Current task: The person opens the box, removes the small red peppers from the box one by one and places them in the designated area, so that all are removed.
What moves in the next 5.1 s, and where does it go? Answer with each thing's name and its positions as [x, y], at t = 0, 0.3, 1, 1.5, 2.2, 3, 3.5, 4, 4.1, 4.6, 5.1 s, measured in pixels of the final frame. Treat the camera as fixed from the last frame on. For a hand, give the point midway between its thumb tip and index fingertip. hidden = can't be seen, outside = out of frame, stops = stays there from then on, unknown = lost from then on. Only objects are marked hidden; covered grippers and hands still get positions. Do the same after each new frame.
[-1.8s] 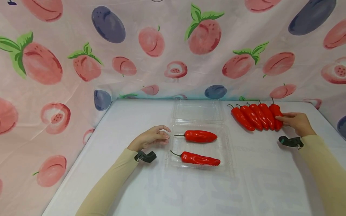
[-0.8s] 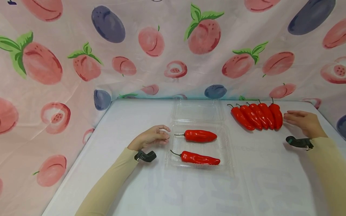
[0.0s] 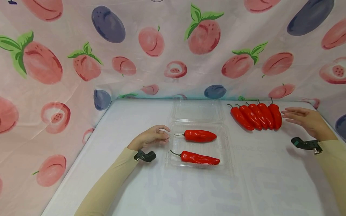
right hand: [285, 110] [280, 109] [259, 115] [239, 121] [219, 131] [202, 141] [197, 148] [195, 152] [195, 153] [195, 155] [196, 156]

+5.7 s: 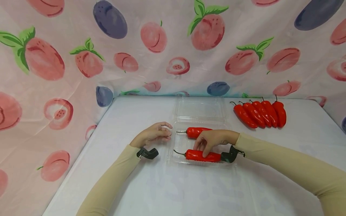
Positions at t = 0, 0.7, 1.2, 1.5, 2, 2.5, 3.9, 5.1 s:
red pepper: [203, 156] [203, 156] [203, 155] [202, 154] [201, 147] [200, 137] [220, 117] [256, 106]
right hand: [199, 153] [201, 154] [201, 153] [200, 152] [200, 144] [199, 133] [222, 112] [259, 101]

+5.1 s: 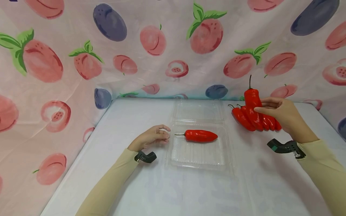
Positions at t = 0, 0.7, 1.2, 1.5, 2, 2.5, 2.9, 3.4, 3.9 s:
red pepper: [254, 109] [275, 108] [284, 106] [290, 107] [293, 109] [294, 112] [292, 114] [291, 116] [289, 117]
right hand: [257, 104] [278, 102] [290, 102] [294, 102] [298, 105] [300, 109] [298, 111] [295, 113] [292, 115]

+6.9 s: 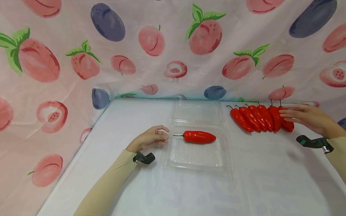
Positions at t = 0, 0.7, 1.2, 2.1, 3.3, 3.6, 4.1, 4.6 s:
right hand: [282, 107] [256, 114] [238, 119] [210, 126] [200, 131] [200, 132] [200, 133] [197, 134]

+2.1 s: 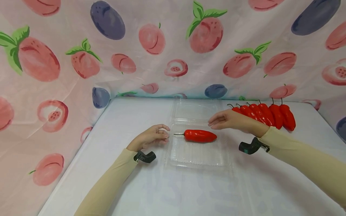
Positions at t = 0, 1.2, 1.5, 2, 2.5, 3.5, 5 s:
red pepper: [200, 136] [200, 136] [200, 138] [200, 139] [199, 140] [200, 143] [202, 136]
right hand: [211, 125] [201, 129] [201, 131] [200, 132] [198, 133] [200, 140] [202, 133]

